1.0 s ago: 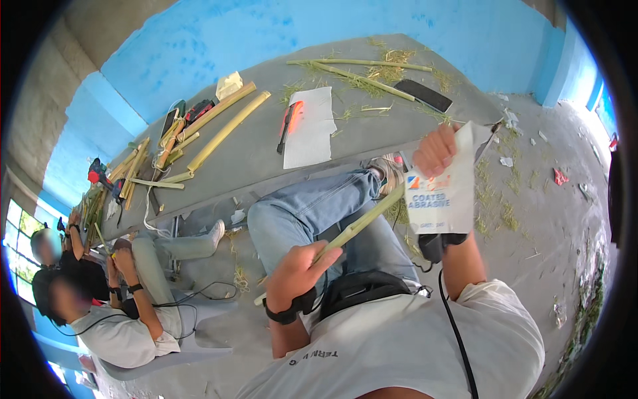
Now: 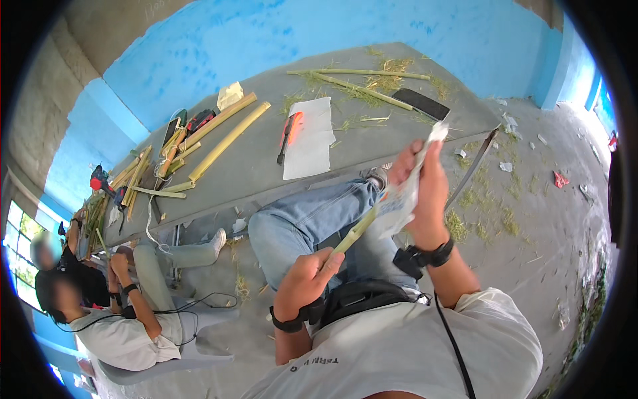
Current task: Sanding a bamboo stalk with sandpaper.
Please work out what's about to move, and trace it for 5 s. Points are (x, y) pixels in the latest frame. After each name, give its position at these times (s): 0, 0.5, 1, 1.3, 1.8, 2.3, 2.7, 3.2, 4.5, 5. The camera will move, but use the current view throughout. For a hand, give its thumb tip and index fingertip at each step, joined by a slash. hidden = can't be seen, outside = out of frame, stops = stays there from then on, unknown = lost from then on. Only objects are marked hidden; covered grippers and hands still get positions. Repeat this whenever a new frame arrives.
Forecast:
green bamboo stalk: (367, 220) (362, 221) (361, 226) (365, 226) (362, 213) (377, 224) (380, 208) (368, 206) (366, 221) (356, 214)
printed sandpaper sheet: (407, 192) (396, 203) (400, 201) (403, 215) (369, 178) (456, 154) (454, 141) (430, 153) (417, 162) (388, 161)
left hand: (342, 253)/(333, 270) (344, 253)/(329, 263) (347, 253)/(332, 264) (347, 255)/(333, 264) (342, 250)/(334, 253) (345, 258)/(334, 265) (339, 261)/(330, 270) (341, 255)/(332, 266) (333, 267)/(334, 271) (326, 266)/(327, 277)
right hand: (432, 148)/(405, 158) (430, 147)/(407, 163) (435, 150)/(411, 153) (444, 151)/(415, 155) (398, 156)/(376, 161) (479, 126)/(465, 122) (483, 135)/(464, 128) (465, 142)/(435, 127) (433, 156)/(404, 142) (395, 142)/(380, 131)

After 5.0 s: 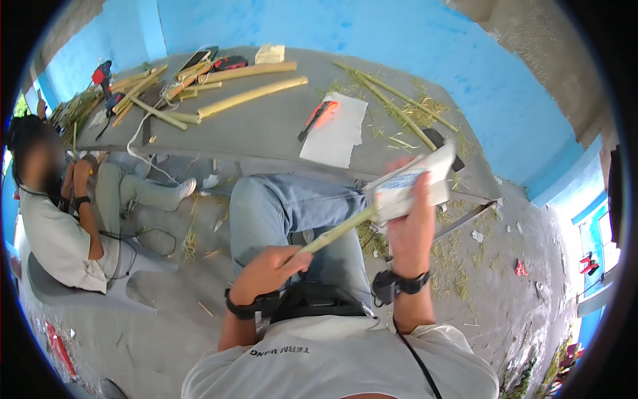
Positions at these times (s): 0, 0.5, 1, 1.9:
green bamboo stalk: (357, 219) (312, 210) (325, 215) (339, 225)
printed sandpaper sheet: (411, 185) (366, 180) (388, 179) (379, 197)
left hand: (309, 258)/(303, 269) (275, 251)/(267, 255) (289, 250)/(274, 259) (304, 255)/(299, 261)
right hand: (429, 172)/(414, 156) (379, 158)/(359, 149) (403, 169)/(379, 155) (390, 188)/(370, 175)

